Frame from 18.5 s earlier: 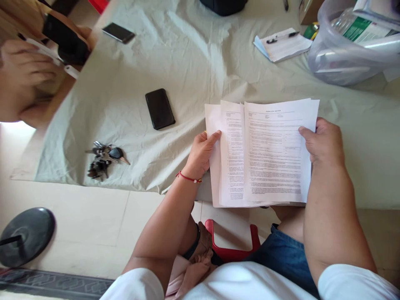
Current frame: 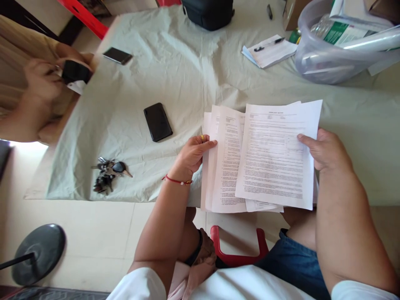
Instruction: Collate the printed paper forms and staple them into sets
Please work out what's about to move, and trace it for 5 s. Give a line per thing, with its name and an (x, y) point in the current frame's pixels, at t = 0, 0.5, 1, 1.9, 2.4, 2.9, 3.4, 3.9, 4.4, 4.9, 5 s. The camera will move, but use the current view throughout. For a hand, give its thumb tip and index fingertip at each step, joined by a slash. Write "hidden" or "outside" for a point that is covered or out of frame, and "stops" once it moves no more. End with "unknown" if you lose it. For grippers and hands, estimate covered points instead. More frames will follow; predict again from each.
stack of printed paper forms: (261, 157) (258, 160) (254, 163) (253, 161) (258, 161) (263, 158) (265, 155) (257, 159) (273, 154) (281, 157) (271, 159)
left hand: (221, 142)/(211, 146) (222, 142)/(218, 146) (225, 148)/(223, 146) (225, 143)/(222, 145) (226, 148)/(224, 144) (223, 142)/(217, 134) (224, 138)/(226, 140) (228, 142)/(213, 144) (224, 141)/(209, 142) stops

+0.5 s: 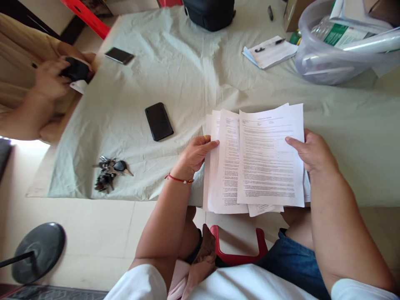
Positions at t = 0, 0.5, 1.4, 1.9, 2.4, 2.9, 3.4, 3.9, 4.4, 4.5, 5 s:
stack of printed paper forms: (258, 160) (254, 163) (253, 161) (258, 161) (263, 158) (265, 155) (257, 158) (273, 154) (280, 157) (271, 159) (253, 163)
left hand: (223, 142)/(218, 145) (226, 148)/(224, 146) (225, 143)/(223, 144) (226, 148)/(225, 144) (224, 142)/(218, 134) (224, 137)/(227, 140) (229, 141)/(214, 143) (224, 141)/(210, 141) (226, 142)/(211, 141) (226, 142)/(211, 141) (222, 131)/(211, 140)

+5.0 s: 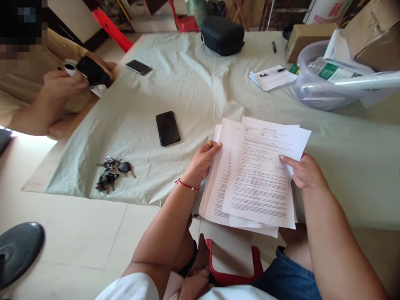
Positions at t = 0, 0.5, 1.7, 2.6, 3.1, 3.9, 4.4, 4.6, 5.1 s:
stack of printed paper forms: (254, 175) (250, 172) (253, 172) (245, 171) (287, 98) (269, 134) (260, 128) (259, 129) (255, 128)
left hand: (228, 143)/(216, 150) (225, 144)/(213, 149) (227, 143)/(224, 149) (225, 144)/(222, 143) (236, 152)/(234, 148) (233, 171)/(233, 153) (231, 179)/(229, 153) (231, 171)/(229, 150) (232, 171)/(230, 148)
right hand: (276, 156)/(280, 150) (275, 155)/(278, 150) (283, 146)/(287, 151) (265, 155)/(267, 150) (303, 137)/(311, 122) (266, 171)/(272, 146) (263, 175)/(265, 150) (262, 169)/(263, 148) (259, 168)/(263, 143)

